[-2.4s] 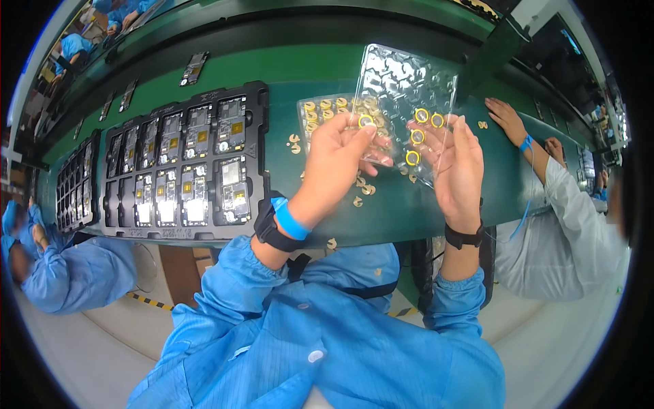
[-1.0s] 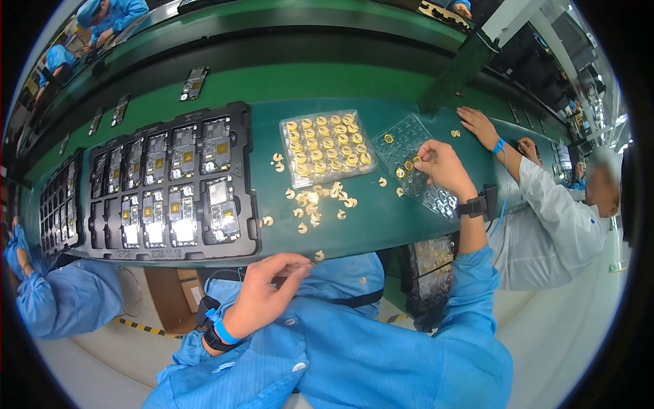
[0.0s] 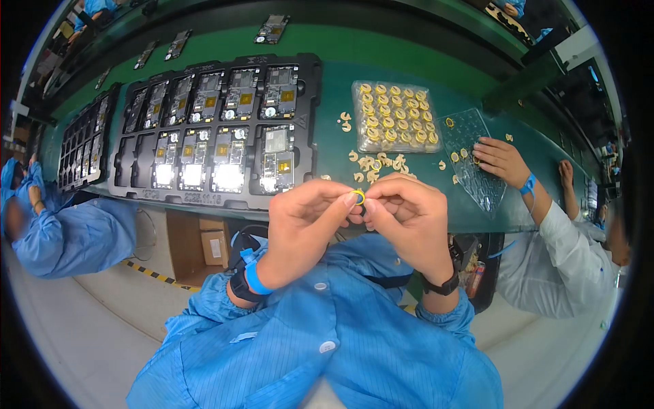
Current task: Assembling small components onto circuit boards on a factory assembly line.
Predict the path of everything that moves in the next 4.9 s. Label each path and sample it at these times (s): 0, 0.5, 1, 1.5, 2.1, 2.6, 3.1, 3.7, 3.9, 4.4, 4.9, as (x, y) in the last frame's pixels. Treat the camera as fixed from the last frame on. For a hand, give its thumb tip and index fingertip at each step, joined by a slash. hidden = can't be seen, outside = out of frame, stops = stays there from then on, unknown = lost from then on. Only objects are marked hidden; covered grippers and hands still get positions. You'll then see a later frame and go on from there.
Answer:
yellow-rimmed coin battery: (358, 196) (361, 195) (339, 201) (333, 206) (337, 209) (331, 202) (353, 183) (397, 175) (394, 179) (391, 174) (356, 188)
black circuit board: (272, 29) (272, 29) (272, 29) (272, 29) (272, 29) (272, 29) (272, 29) (272, 29) (351, 23) (354, 12) (291, 148)
left hand: (351, 201)/(358, 195) (360, 208)/(368, 197) (336, 207)/(342, 192) (324, 210)/(326, 198) (330, 211)/(337, 198) (330, 215)/(337, 193) (354, 197)/(345, 182) (314, 33)/(306, 30) (321, 34)/(306, 28) (333, 18)/(330, 19) (306, 163)/(314, 141)
right hand: (371, 205)/(366, 196) (365, 207)/(368, 201) (350, 214)/(354, 208) (340, 212)/(343, 207) (346, 221)/(345, 214) (375, 195)/(379, 192) (362, 191)/(359, 189) (402, 175)/(398, 173) (399, 182)/(396, 180) (395, 177)/(393, 176) (365, 197)/(365, 187)

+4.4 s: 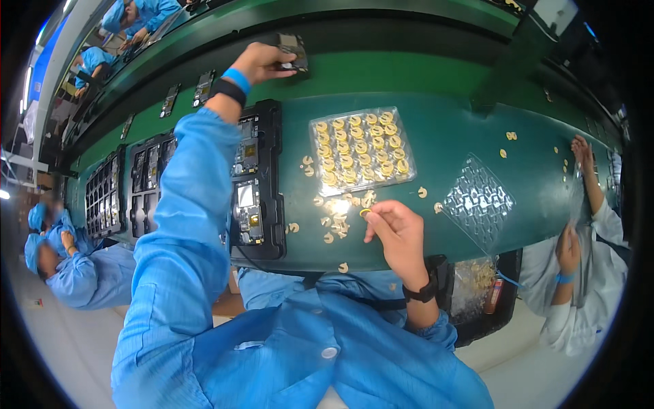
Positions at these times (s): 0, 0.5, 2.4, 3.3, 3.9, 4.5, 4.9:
yellow-rimmed coin battery: (366, 213) (211, 297) (216, 292) (217, 284) (236, 272) (391, 52) (441, 85)
black circuit board: (290, 53) (214, 231) (198, 276) (208, 267) (216, 255) (371, 50) (423, 75)
left hand: (294, 53)/(294, 54) (242, 235)/(252, 212) (264, 265)/(260, 241) (270, 249)/(278, 234) (289, 247)/(293, 230) (278, 270)/(290, 246) (162, 175)/(171, 157)
right hand: (370, 216)/(369, 214) (293, 262)/(295, 252) (283, 271)/(287, 246) (286, 252)/(292, 235) (302, 241)/(308, 236) (402, 48)/(407, 54) (381, 104)/(387, 98)

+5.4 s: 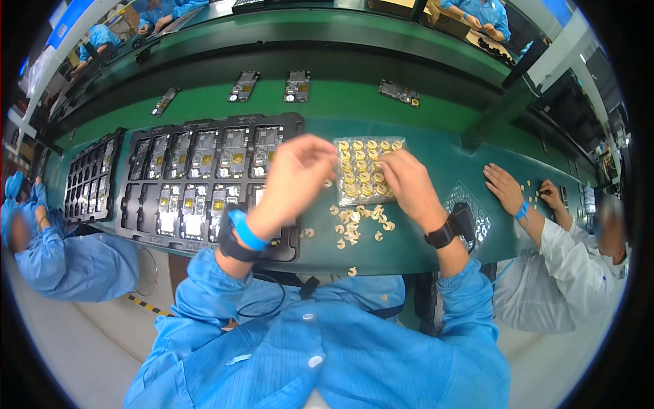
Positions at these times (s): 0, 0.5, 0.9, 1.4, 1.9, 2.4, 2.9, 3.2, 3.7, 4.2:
yellow-rimmed coin battery: hidden (349, 207) (343, 217) (346, 219) (335, 219) (364, 213) (361, 221) (354, 217) (381, 210) (386, 222)
black circuit board: (297, 86) (297, 86) (297, 86) (297, 86) (297, 86) (297, 86) (297, 86) (297, 86) (297, 86) (364, 88)
left hand: (334, 159)/(336, 153) (344, 209)/(344, 200) (337, 220)/(338, 210) (342, 228)/(349, 209) (334, 228)/(337, 203) (355, 226)/(368, 207) (353, 230)/(366, 214) (350, 225)/(357, 203) (366, 210)/(370, 184) (361, 96)/(346, 88)
right hand: (383, 172)/(382, 168) (361, 212)/(357, 203) (350, 226)/(349, 217) (352, 229)/(353, 222) (378, 226)/(382, 229) (371, 217)/(370, 217) (376, 221)/(369, 220) (385, 222)/(388, 221) (385, 216)/(381, 217) (391, 226)/(390, 226)

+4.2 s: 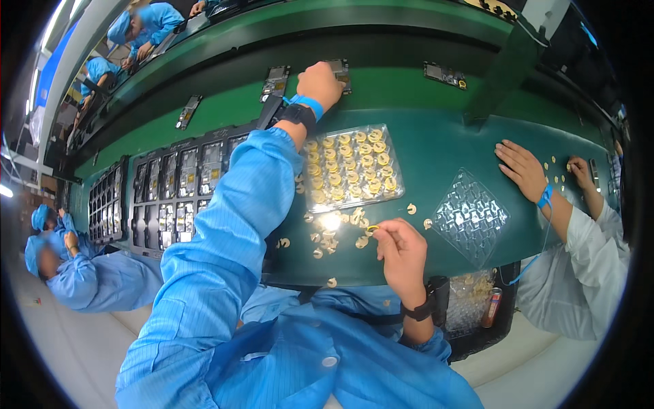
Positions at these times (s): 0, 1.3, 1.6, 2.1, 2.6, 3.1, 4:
yellow-rimmed coin battery: (373, 228) (273, 275) (267, 277) (265, 279) (253, 274) (250, 276) (260, 270)
black circuit board: (338, 77) (205, 267) (204, 270) (201, 275) (200, 274) (197, 271) (210, 263)
left hand: (343, 85)/(326, 78) (247, 276)/(244, 246) (247, 279)/(241, 248) (251, 289)/(236, 252) (247, 282)/(232, 248) (235, 281)/(237, 249) (232, 265)/(251, 250)
right hand: (379, 232)/(378, 232) (277, 279)/(280, 274) (274, 280)/(276, 276) (271, 284)/(273, 280) (263, 282)/(267, 278) (254, 282)/(261, 273) (264, 281)/(267, 269)

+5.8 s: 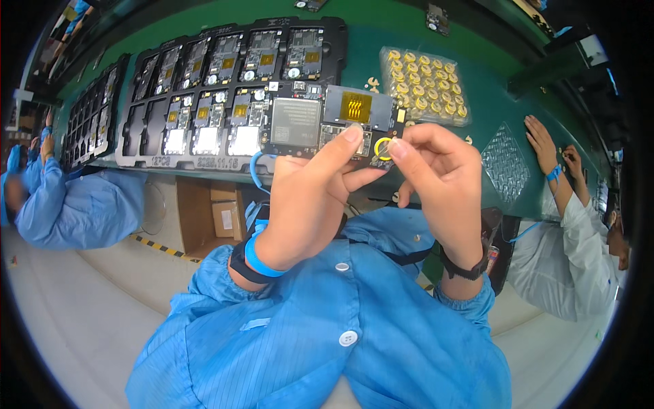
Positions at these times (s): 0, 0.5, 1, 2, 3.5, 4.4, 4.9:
black circuit board: (333, 125) outside (475, 23) stops
yellow-rimmed coin battery: hidden hidden hidden (459, 113) (401, 149) (395, 145) (404, 153)
black circuit board: (437, 18) (437, 18) (442, 20) (374, 120) (388, 120) (381, 109) (366, 108)
left hand: (356, 138)/(364, 119) (367, 145)/(375, 123) (355, 152)/(366, 148) (376, 144)/(337, 86) (397, 162)/(396, 148) (384, 158)/(391, 133) (371, 161)/(380, 121)
right hand: (394, 147)/(394, 150) (429, 35)/(428, 47) (430, 18)/(448, 20) (453, 116)/(456, 106) (412, 162)/(412, 153) (405, 155)/(407, 148) (409, 157)/(410, 158)

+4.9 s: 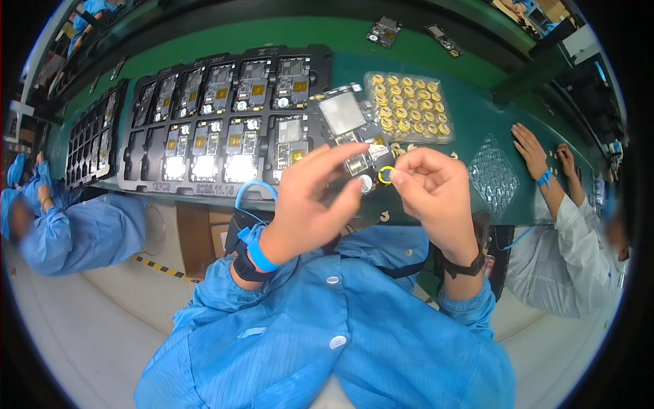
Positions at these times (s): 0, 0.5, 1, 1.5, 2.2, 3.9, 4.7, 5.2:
yellow-rimmed coin battery: (386, 175) (375, 191) (365, 189) (363, 186) (359, 176) (371, 164) (367, 166) (400, 36)
black circuit board: (350, 135) (345, 136) (349, 130) (348, 129) (342, 124) (360, 111) (353, 110) (396, 17)
left hand: (356, 184)/(363, 147) (342, 190)/(352, 147) (338, 192)/(353, 152) (347, 193)/(354, 151) (354, 183)/(352, 135) (359, 173)/(369, 120) (353, 176)/(358, 123) (353, 149)/(343, 88)
right hand: (391, 179)/(392, 180) (386, 192)/(386, 190) (379, 192)/(383, 185) (376, 190)/(381, 185) (391, 175)/(395, 151) (378, 160)/(373, 127) (375, 165)/(373, 128) (409, 29)/(407, 31)

